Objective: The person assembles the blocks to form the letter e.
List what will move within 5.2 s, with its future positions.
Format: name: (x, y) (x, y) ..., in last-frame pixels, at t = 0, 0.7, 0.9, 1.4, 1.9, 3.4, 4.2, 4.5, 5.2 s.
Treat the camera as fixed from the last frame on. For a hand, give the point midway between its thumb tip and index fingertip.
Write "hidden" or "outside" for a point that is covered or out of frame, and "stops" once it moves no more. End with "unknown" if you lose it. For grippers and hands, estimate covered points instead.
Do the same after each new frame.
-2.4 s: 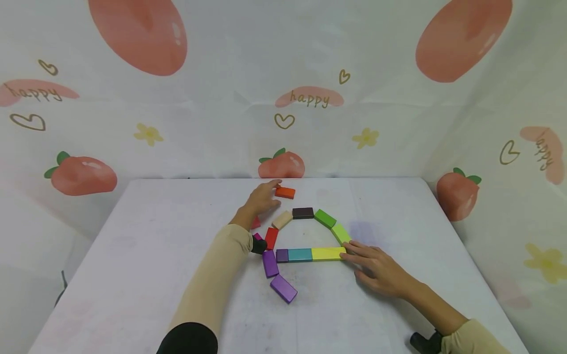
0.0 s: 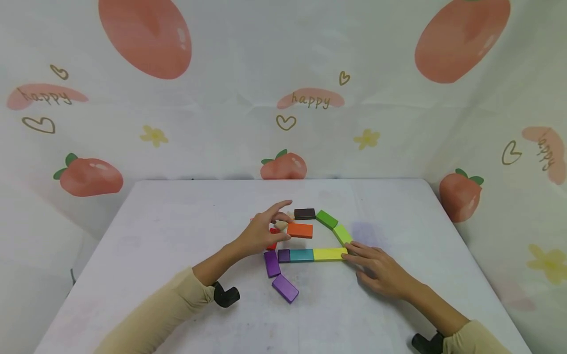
orange rectangular block: (300, 231) (313, 280) (315, 287) (313, 299) stops
left hand: (289, 220) (306, 267) (306, 275) (307, 290) (308, 295) (307, 299) (307, 298) (307, 297) (261, 235)

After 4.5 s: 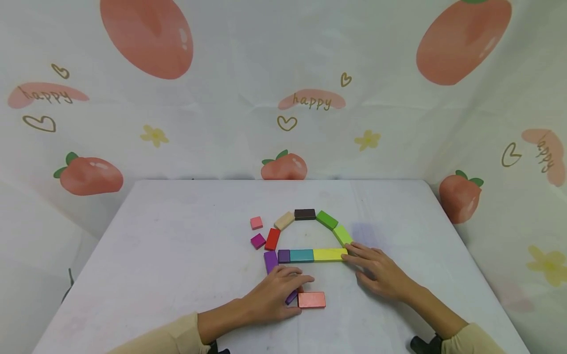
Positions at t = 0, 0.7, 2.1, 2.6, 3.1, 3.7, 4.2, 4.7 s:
magenta square block: (258, 241) (258, 241) (260, 237) (285, 251) (309, 272) (329, 293) (333, 298) (333, 299)
left hand: (307, 298) (261, 236) (256, 233) (282, 248) (308, 269) (330, 291) (335, 296) (337, 296)

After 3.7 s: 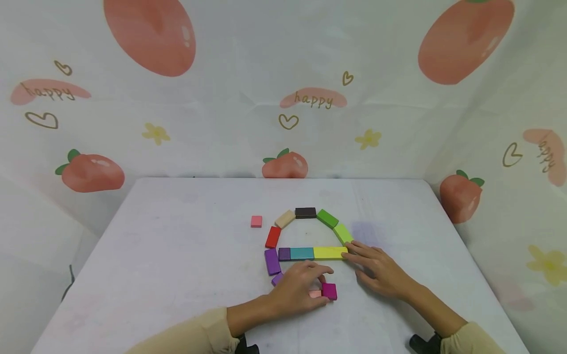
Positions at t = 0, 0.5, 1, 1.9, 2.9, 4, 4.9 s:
pink square block: (256, 221) (256, 221) (256, 221) (256, 221) (256, 221) (261, 223) (315, 258)
left hand: (330, 289) (336, 294) (337, 294) (331, 286) (251, 220) (255, 218) (310, 254)

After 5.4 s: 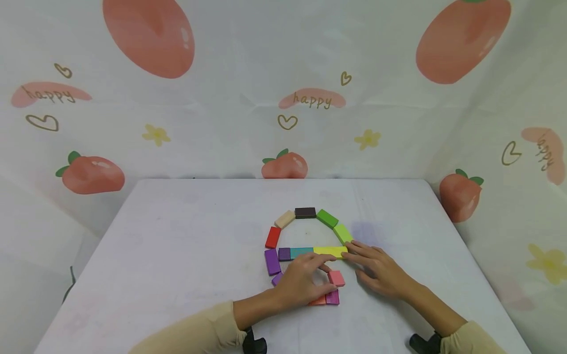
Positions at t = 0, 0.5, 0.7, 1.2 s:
pink square block: (337, 278) (347, 294) (348, 295) hidden
left hand: (335, 276) (347, 291) (348, 292) unknown

